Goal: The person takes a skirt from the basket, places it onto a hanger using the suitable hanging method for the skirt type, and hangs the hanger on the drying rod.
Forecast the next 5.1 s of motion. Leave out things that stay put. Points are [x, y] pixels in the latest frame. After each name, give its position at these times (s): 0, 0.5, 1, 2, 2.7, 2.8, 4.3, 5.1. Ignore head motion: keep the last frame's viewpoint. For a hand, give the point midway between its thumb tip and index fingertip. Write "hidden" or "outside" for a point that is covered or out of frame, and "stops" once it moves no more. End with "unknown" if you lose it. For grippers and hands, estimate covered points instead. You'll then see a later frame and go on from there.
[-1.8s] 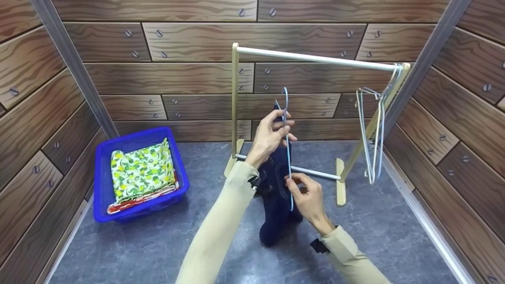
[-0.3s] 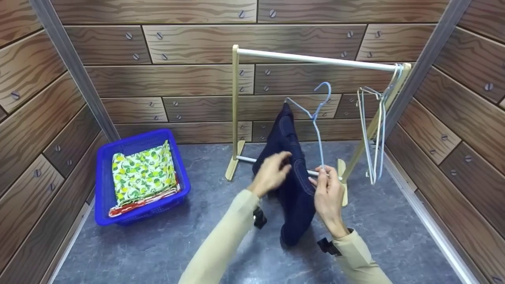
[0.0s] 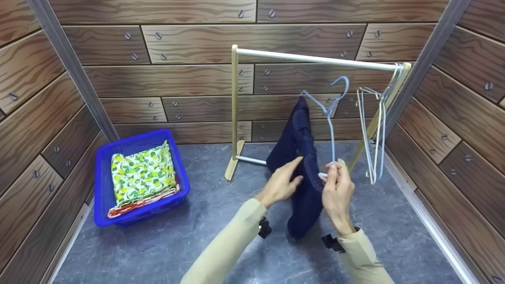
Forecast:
dark blue denim skirt: [303, 162] [314, 149] [323, 147] [335, 144] [332, 148] [332, 148] [331, 150] [337, 149]
light blue hanger: [328, 114] [348, 103] [360, 99] [372, 92] [364, 96] stops
left hand: [307, 169] [322, 182] [328, 194] [330, 196] [325, 200] [325, 200] [324, 202] [309, 198]
right hand: [335, 169] [349, 159] [359, 153] [367, 144] [362, 145] [361, 145] [356, 145] [324, 159]

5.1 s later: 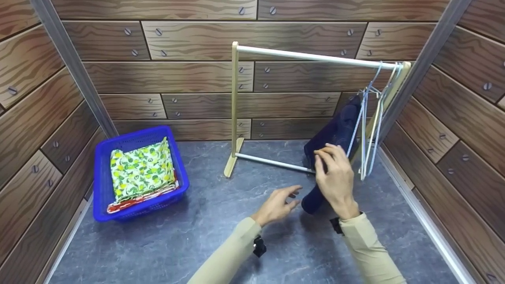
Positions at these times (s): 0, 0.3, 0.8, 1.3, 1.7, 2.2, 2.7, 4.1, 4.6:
left hand: [307, 196] [300, 194] [287, 189] [261, 187] [236, 181] [197, 179] [182, 181] [166, 194] [156, 175]
right hand: [322, 157] [312, 163] [301, 173] [296, 182] [297, 183] [298, 187] stops

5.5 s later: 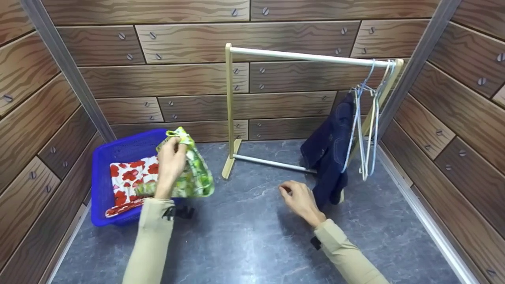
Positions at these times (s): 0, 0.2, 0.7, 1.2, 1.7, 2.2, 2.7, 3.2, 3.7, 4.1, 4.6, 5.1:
lemon-print skirt: [189, 172] [207, 172] [211, 178] [257, 193] [255, 196] [264, 185] [272, 158] [268, 167] [270, 176] [268, 179] [272, 189] [269, 198]
left hand: [195, 147] [216, 149] [264, 167] [248, 191] [230, 192] [242, 181] [247, 162] [246, 167] [240, 179] [236, 184] [233, 209] [243, 214]
right hand: [285, 190] [277, 189] [269, 182] [306, 185] [298, 189] [311, 177] [319, 160] [313, 165] [315, 182] [311, 186] [297, 189] [298, 184]

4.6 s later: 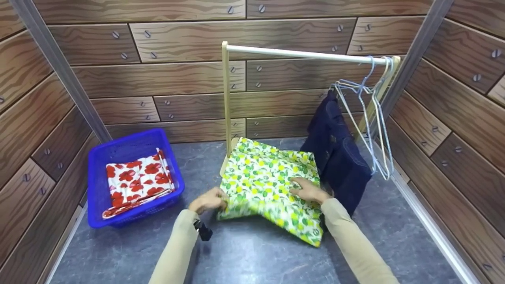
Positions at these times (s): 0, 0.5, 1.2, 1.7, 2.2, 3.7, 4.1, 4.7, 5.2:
left hand: [231, 208] [241, 213] [240, 208] [242, 206] [242, 210] [258, 222] unknown
right hand: [295, 187] [297, 182] [314, 169] [320, 171] [304, 185] [313, 166] [335, 150] [366, 132] [370, 130]

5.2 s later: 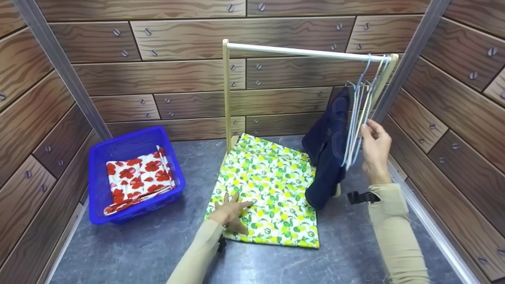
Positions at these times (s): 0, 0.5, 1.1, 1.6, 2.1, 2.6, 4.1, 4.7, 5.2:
light blue hanger: [370, 99] [372, 95] [369, 96] [367, 103] [366, 111] [354, 137] [309, 149] [311, 144] [312, 149]
right hand: [368, 127] [365, 119] [360, 124] [357, 132] [358, 138] [347, 161] [307, 158] [310, 152] [310, 158]

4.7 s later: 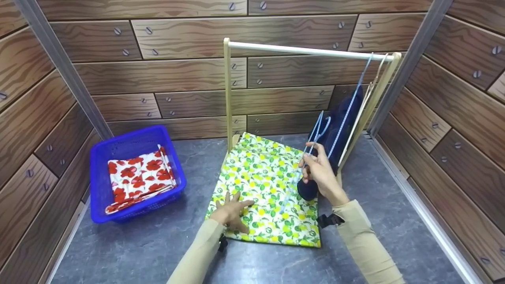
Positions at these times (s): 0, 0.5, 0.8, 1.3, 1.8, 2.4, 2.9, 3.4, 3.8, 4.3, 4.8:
lemon-print skirt: [267, 191] [267, 191] [267, 191] [267, 191] [267, 191] [267, 191] [267, 191] [268, 189] [267, 182] [260, 170] [255, 168]
light blue hanger: [312, 144] [313, 148] [315, 147] [323, 149] [330, 148] [327, 149] [329, 152] stops
right hand: [311, 152] [311, 158] [311, 154] [325, 159] [334, 152] [330, 155] [332, 159] stops

